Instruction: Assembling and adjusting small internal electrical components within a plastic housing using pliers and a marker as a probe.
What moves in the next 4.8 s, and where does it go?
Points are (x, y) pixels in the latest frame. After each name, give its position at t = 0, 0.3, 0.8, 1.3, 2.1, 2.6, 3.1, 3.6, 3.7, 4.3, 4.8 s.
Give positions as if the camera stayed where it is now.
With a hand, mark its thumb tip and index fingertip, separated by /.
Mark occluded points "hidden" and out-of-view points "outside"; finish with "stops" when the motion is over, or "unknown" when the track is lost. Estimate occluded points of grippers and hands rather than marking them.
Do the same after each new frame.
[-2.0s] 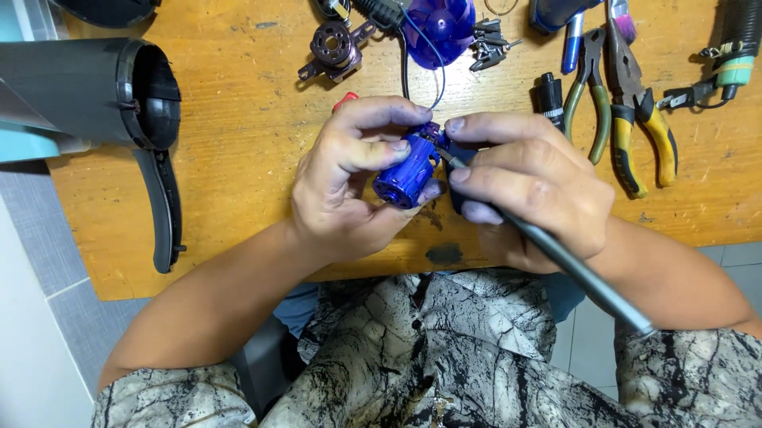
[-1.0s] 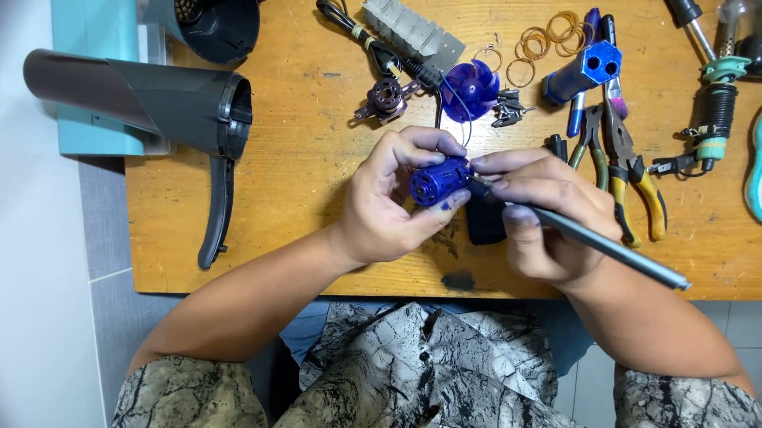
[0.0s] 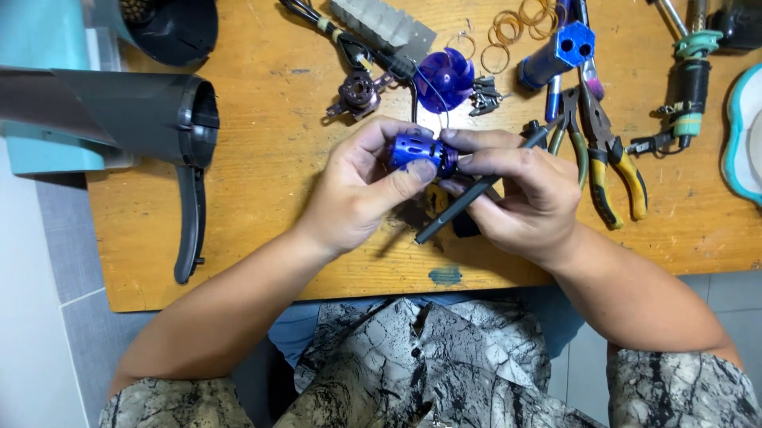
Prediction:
blue cylindrical motor with end cap: (423, 155) (420, 159) (430, 168) (428, 167) (421, 162) (425, 167) (425, 166) (426, 166) (426, 167) (426, 167) (430, 180)
gray pen-style precision screwdriver: (486, 182) (486, 167) (496, 156) (519, 176) (521, 225) (529, 227) (527, 229) (517, 235) (514, 236) (533, 237) (520, 168)
left hand: (426, 172)/(424, 141) (426, 177)/(418, 158) (435, 186)/(439, 147) (426, 178)/(433, 145) (425, 175)/(427, 140) (432, 180)/(433, 146) (432, 181)/(434, 146) (431, 179)/(435, 145) (430, 179)/(436, 145) (427, 178)/(435, 145) (426, 181)/(442, 156)
right hand: (444, 183)/(461, 161) (451, 179)/(464, 152) (457, 165)/(479, 147) (490, 163)/(482, 137) (463, 201)/(457, 180) (467, 192)/(460, 180) (468, 191)/(458, 179) (461, 198)/(455, 181) (456, 198)/(453, 181) (475, 201)/(466, 192) (468, 167)/(475, 137)

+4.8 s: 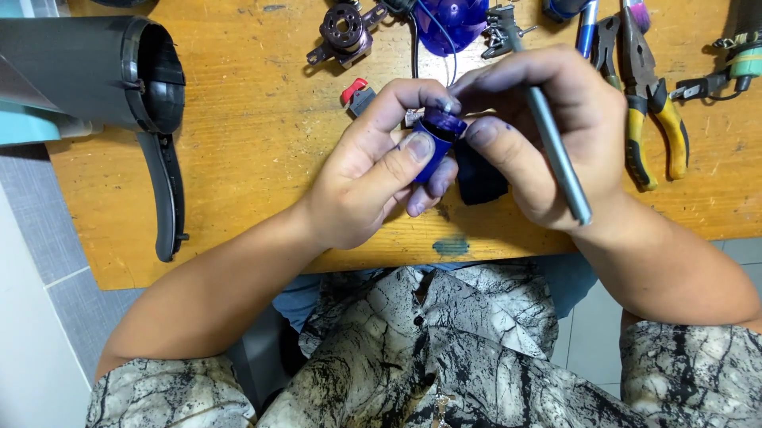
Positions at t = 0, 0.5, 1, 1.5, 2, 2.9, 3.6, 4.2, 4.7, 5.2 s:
blue cylindrical motor with end cap: (433, 143) (434, 149) (431, 146) (436, 176) (439, 174) (428, 153) (429, 172) (426, 147) (431, 158) (435, 157)
gray pen-style precision screwdriver: (545, 125) (538, 123) (538, 127) (553, 164) (550, 166) (523, 162) (525, 189) (529, 169) (530, 162) (532, 161)
left hand: (428, 145)/(448, 112) (435, 152)/(453, 110) (437, 160)/(436, 100) (440, 196)/(435, 118) (436, 191)/(449, 107) (438, 171)/(462, 140) (441, 199)/(461, 160) (434, 161)/(468, 142) (429, 150)/(454, 164) (431, 153)/(470, 146)
right hand: (480, 125)/(490, 85) (467, 140)/(469, 85) (465, 141)/(476, 95) (472, 208)/(499, 167) (487, 201)/(507, 176) (473, 172)/(454, 158) (475, 207)/(456, 183) (459, 162)/(455, 150) (463, 160)/(462, 147) (463, 169)/(466, 150)

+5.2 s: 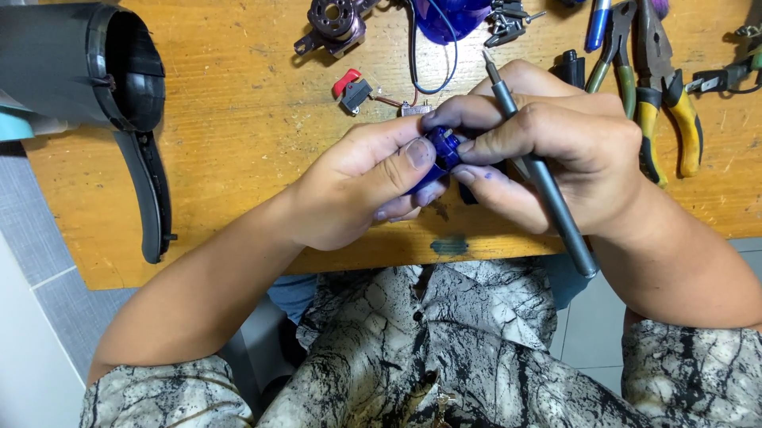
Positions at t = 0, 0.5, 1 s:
left hand: (429, 155)/(471, 145) (428, 155)/(470, 134) (422, 171)/(471, 145)
right hand: (463, 173)/(466, 151) (461, 164)/(458, 146) (452, 189)/(455, 161)

